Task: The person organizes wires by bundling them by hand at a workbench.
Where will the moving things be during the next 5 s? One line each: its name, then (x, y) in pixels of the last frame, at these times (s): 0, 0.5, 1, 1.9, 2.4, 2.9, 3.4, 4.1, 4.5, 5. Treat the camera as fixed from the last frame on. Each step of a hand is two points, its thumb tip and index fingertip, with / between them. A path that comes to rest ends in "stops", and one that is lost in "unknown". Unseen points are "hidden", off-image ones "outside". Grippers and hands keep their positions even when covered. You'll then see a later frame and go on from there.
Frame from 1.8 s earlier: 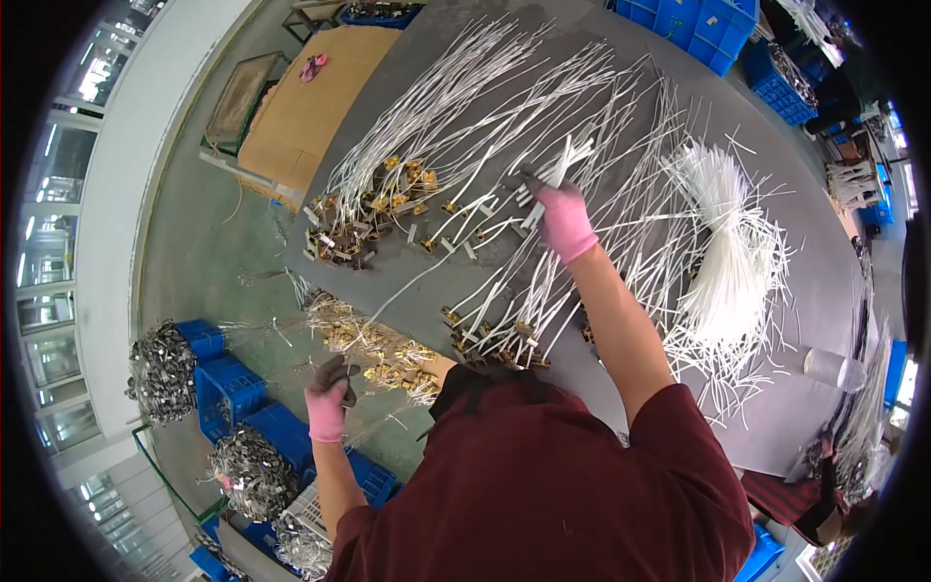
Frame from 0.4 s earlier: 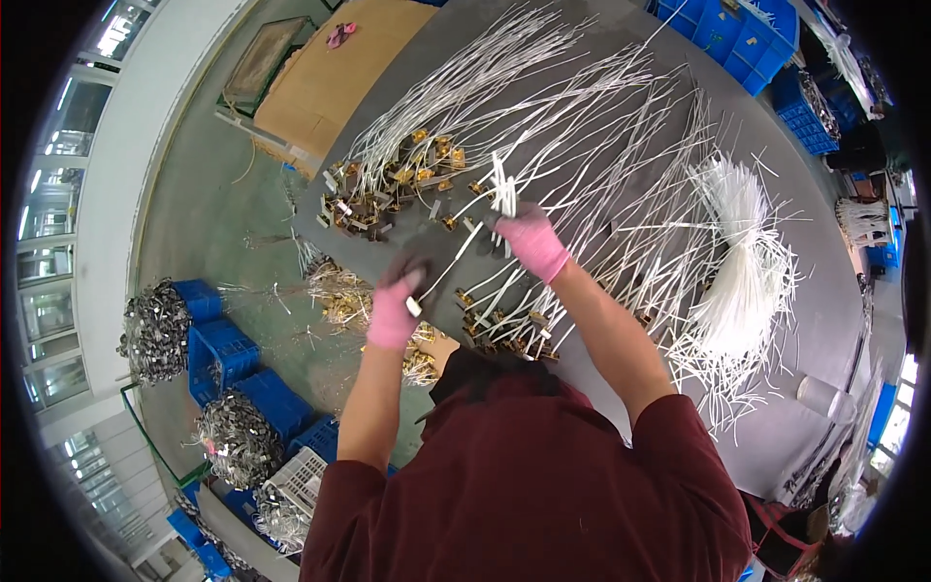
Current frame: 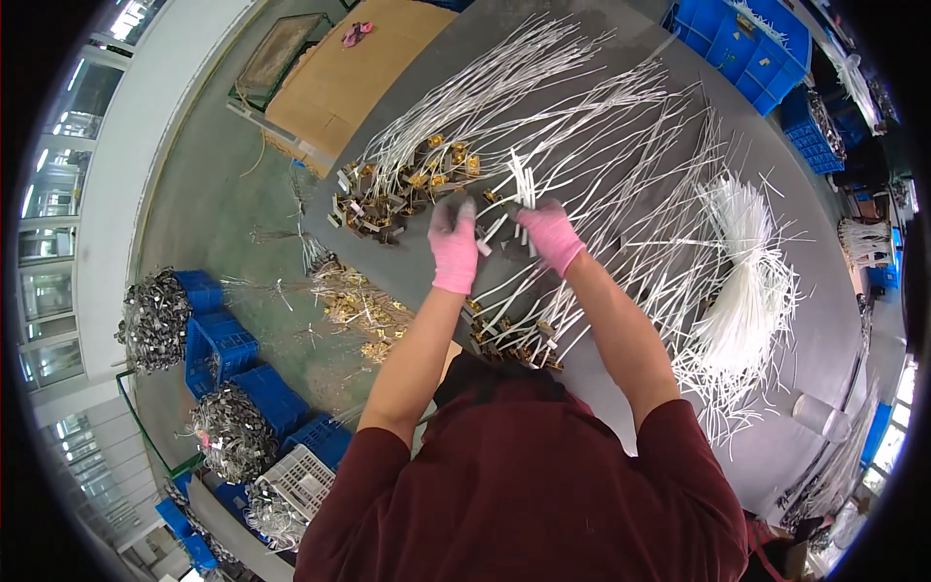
bunch of short white sleeves: (524, 192) (505, 192) (494, 177) (504, 166) (469, 211) (482, 225) (531, 173) (549, 171) (518, 171) (555, 143)
wire with brass terminal: hidden (516, 128) (453, 242) (423, 263) (465, 236) (498, 195) (570, 148) hidden hidden hidden
wire with brass terminal: hidden hidden hidden hidden hidden hidden hidden (550, 132) (483, 212) (455, 252)
left hand: (464, 203)/(456, 196) (435, 224)/(433, 218) (374, 390)/(382, 399) (334, 418)/(344, 423) (388, 351)/(394, 355) (439, 265)/(439, 254) (484, 185)/(470, 185) (474, 194)/(471, 192) (401, 316)/(405, 325) (341, 405)/(343, 413)
right hand: (513, 210)/(515, 214) (489, 210)/(484, 210) (470, 183)/(478, 191) (481, 176)/(481, 180) (482, 225)/(482, 222) (466, 246)/(469, 254) (520, 192)/(520, 202) (532, 188)/(535, 190) (493, 191)/(492, 183) (533, 151)/(524, 161)

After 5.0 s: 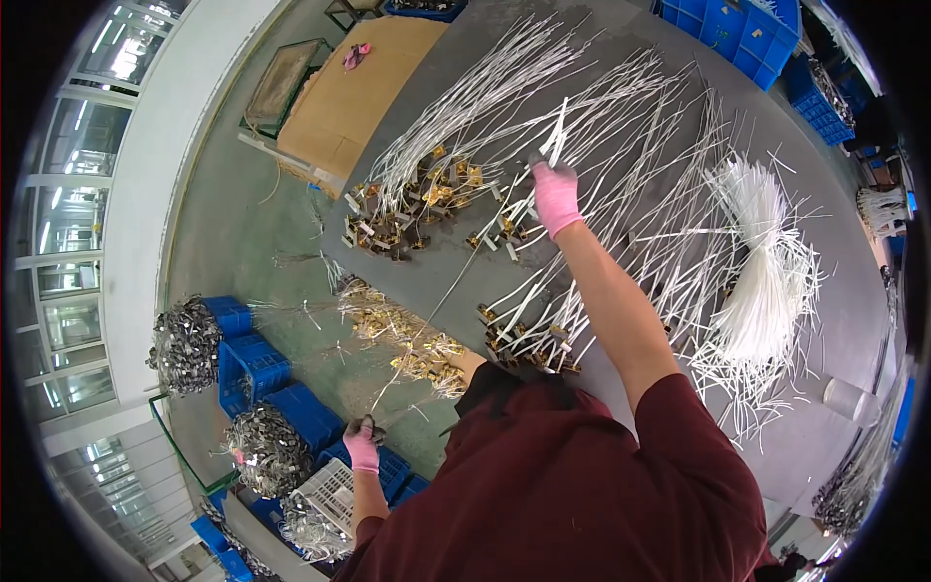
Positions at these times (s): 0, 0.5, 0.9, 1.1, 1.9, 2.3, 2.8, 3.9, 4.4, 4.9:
bunch of short white sleeves: (554, 145) (547, 151) (611, 140) (626, 134) (497, 223) (532, 177) (510, 205) (499, 177) (536, 154) (502, 176)
wire with brass terminal: (468, 262) (469, 248) (489, 252) (502, 259) (519, 194) (550, 150) hidden hidden hidden hidden
wire with brass terminal: hidden hidden hidden hidden hidden hidden (461, 176) (457, 272) (461, 264) (463, 260)
left hand: (368, 416)/(371, 424) (376, 393)/(382, 397) (403, 366)/(409, 373) (407, 374)/(412, 380) (476, 249)/(478, 249) (480, 219)/(459, 208) (438, 276)/(436, 274) (398, 430)/(406, 446) (387, 420)/(396, 438) (413, 385)/(424, 384)
right hand: (533, 156)/(527, 167) (529, 162)/(530, 168) (589, 136)/(584, 143) (605, 127)/(595, 137) (488, 248)/(490, 255) (524, 199)/(524, 198) (488, 228)/(482, 230) (480, 185)/(476, 186) (499, 171)/(496, 170) (492, 205)/(496, 203)

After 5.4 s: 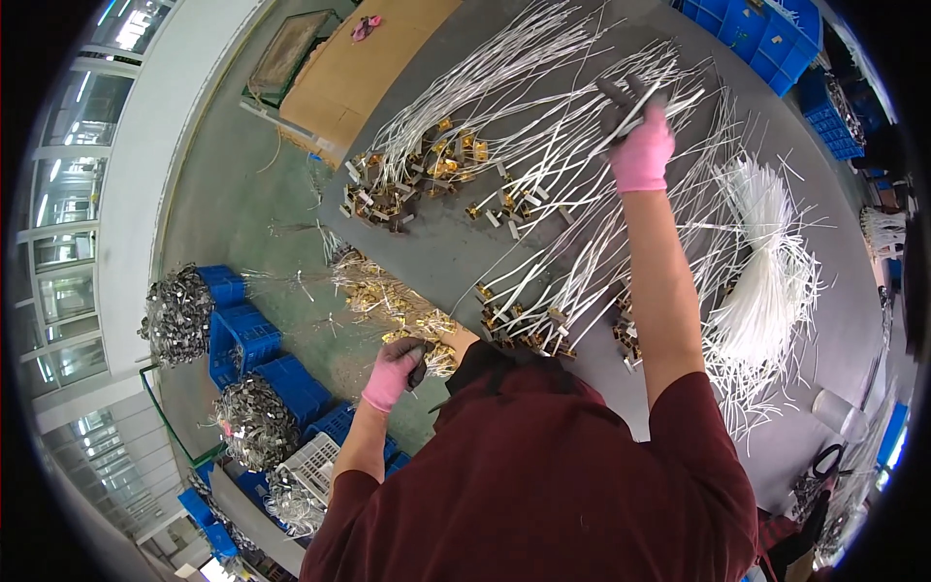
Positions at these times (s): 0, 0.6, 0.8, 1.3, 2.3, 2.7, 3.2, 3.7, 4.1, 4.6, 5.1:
bunch of short white sleeves: (647, 111) (503, 221) (526, 197) (523, 188) (501, 194) (546, 130) (531, 141) (518, 160) (524, 203) (518, 192) (491, 201)
wire with brass terminal: (524, 236) (504, 168) (536, 180) (555, 151) hidden hidden hidden hidden hidden hidden hidden
wire with brass terminal: hidden hidden hidden hidden (475, 216) (456, 233) (458, 229) (488, 215) (493, 239) (493, 213) (535, 166)
left hand: (421, 348)/(430, 348) (449, 290)/(461, 283) (437, 259)/(450, 247) (452, 186)/(453, 184) (406, 364)/(409, 366) (373, 411)/(375, 413) (370, 403)/(373, 404) (426, 341)/(429, 342) (407, 328)/(406, 322) (411, 334)/(408, 327) (483, 225)/(470, 211)
right hand: (651, 95)/(625, 81) (477, 232)/(470, 241) (492, 208)/(483, 218) (503, 196)/(502, 209) (474, 216)/(473, 207) (518, 146)/(513, 151) (507, 155)/(507, 161) (508, 173)/(503, 176) (521, 212)/(514, 193) (498, 209)/(494, 207) (493, 221)/(492, 221)

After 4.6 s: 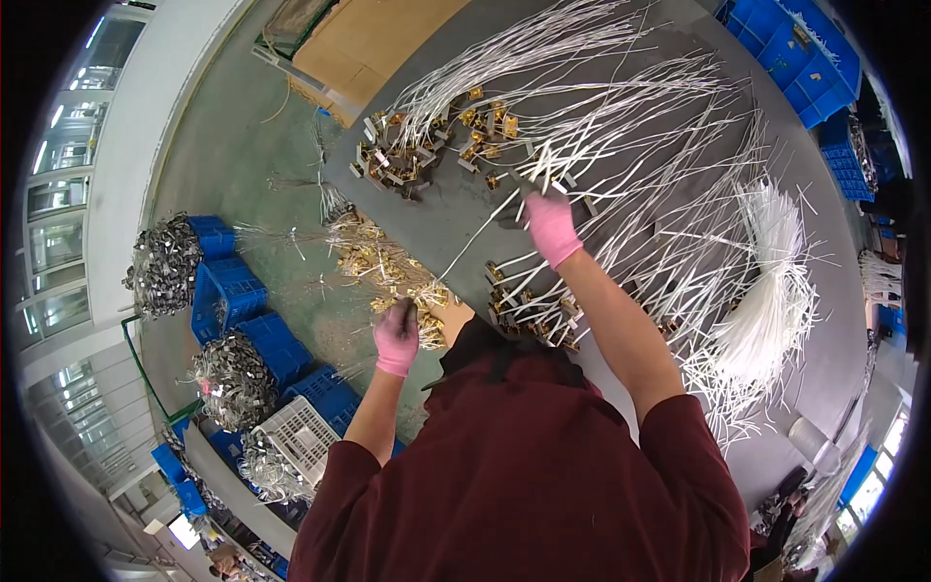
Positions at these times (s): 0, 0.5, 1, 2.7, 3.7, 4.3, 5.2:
bunch of short white sleeves: (545, 175) (518, 180) (593, 148) (531, 180) hidden hidden hidden
wire with brass terminal: (516, 192) (571, 151) hidden hidden hidden hidden hidden
wire with brass terminal: hidden hidden (574, 98) (534, 165) (604, 103) hidden hidden
wire with brass terminal: hidden hidden hidden hidden (579, 71) (481, 185) (508, 205)
left hand: (412, 307)/(410, 300) (510, 204)/(496, 187) (486, 159)/(489, 150) (441, 279)/(441, 276) (482, 126)/(484, 113) (375, 358)/(379, 364) (376, 361)/(378, 340)
right hand: (523, 190)/(518, 186) (518, 201)/(516, 201) (572, 157)/(564, 160) (507, 206)/(507, 215) (571, 177)/(560, 175) (522, 152)/(516, 148) (619, 116)/(612, 117)

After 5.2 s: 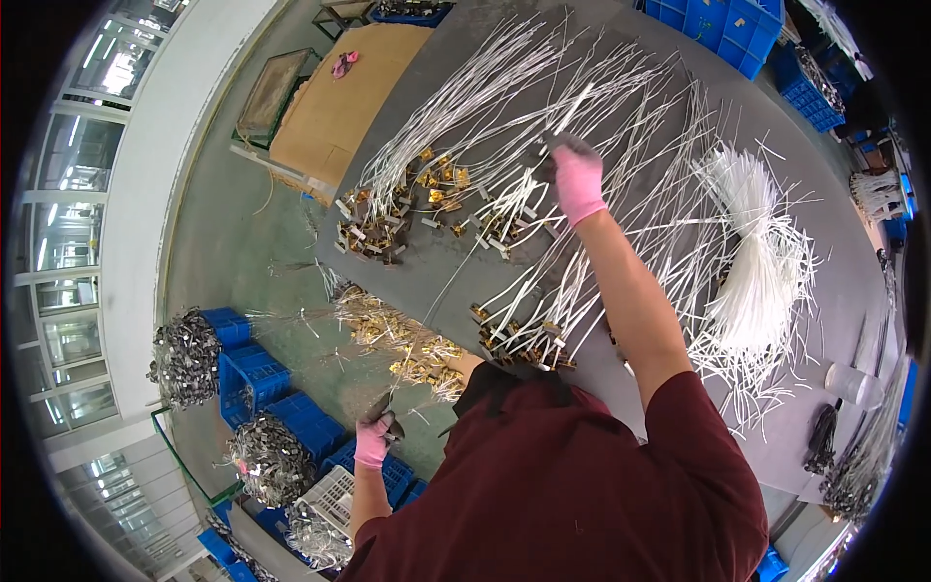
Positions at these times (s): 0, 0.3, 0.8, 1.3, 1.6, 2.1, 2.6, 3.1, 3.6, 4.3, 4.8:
wire with brass terminal: (473, 250) (471, 248) (484, 249) (487, 250) (487, 251) (497, 243) (495, 213) (521, 178) (546, 156) hidden hidden
bundle of sleeved wires with brass terminals: (570, 262) (570, 262) (570, 262) (570, 262) (570, 262) (570, 262) (570, 262) (570, 262) (570, 262) (618, 278) (639, 283)
left hand: (391, 416)/(391, 397) (389, 413)/(389, 394) (395, 407)/(397, 388) (397, 408)/(398, 389) (395, 408)/(398, 389) (427, 384)/(438, 363) (458, 311)/(457, 298) (440, 243)/(448, 241) (471, 202)/(468, 202) (560, 280)/(538, 261) (545, 278)/(537, 264)
right hand: (548, 139)/(544, 142) (563, 138)/(559, 137) (601, 117)/(595, 115) (608, 116)/(603, 121) (598, 123)/(595, 125) (520, 198)/(521, 199) (463, 276)/(469, 280) (456, 252)/(466, 265) (551, 174)/(551, 182) (563, 329)/(580, 300) (517, 329)/(533, 293)

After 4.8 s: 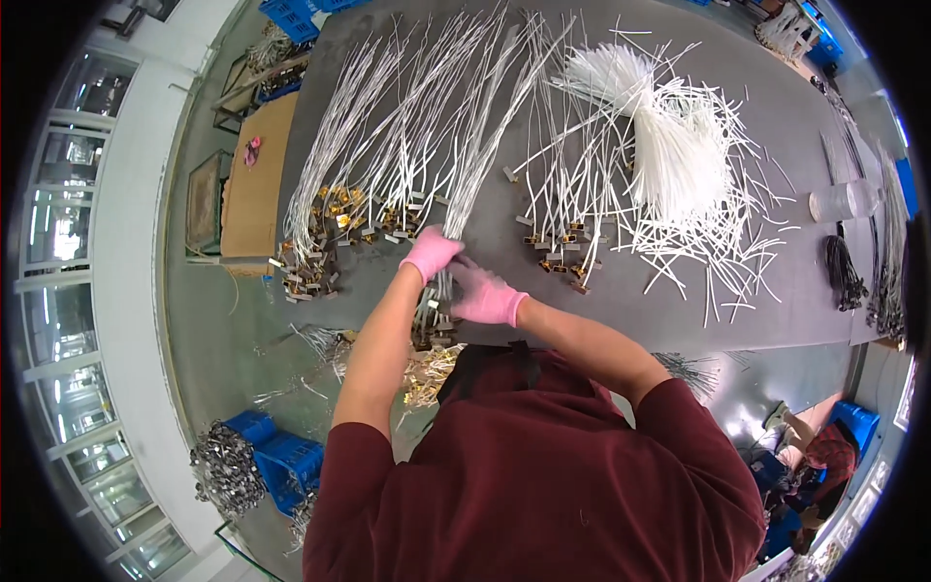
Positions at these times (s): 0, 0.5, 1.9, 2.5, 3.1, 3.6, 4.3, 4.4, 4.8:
bundle of sleeved wires with brass terminals: (465, 189) (429, 217) (451, 150) (435, 166) (393, 135) (319, 184) (347, 203) (350, 207) (337, 201)
left hand: (461, 246)/(452, 239) (398, 306)/(400, 297) (460, 225)/(461, 217) (471, 214)/(445, 130) (423, 145)/(427, 117) (339, 173)/(367, 134) (380, 193)/(402, 149) (379, 202)/(403, 157) (354, 197)/(390, 157)
right hand: (447, 300)/(448, 263) (543, 253)/(541, 247) (461, 274)/(472, 256) (375, 201)/(400, 84) (408, 156)/(419, 107) (492, 295)/(458, 268) (509, 273)/(498, 260) (511, 243)/(503, 230) (545, 231)/(543, 221)

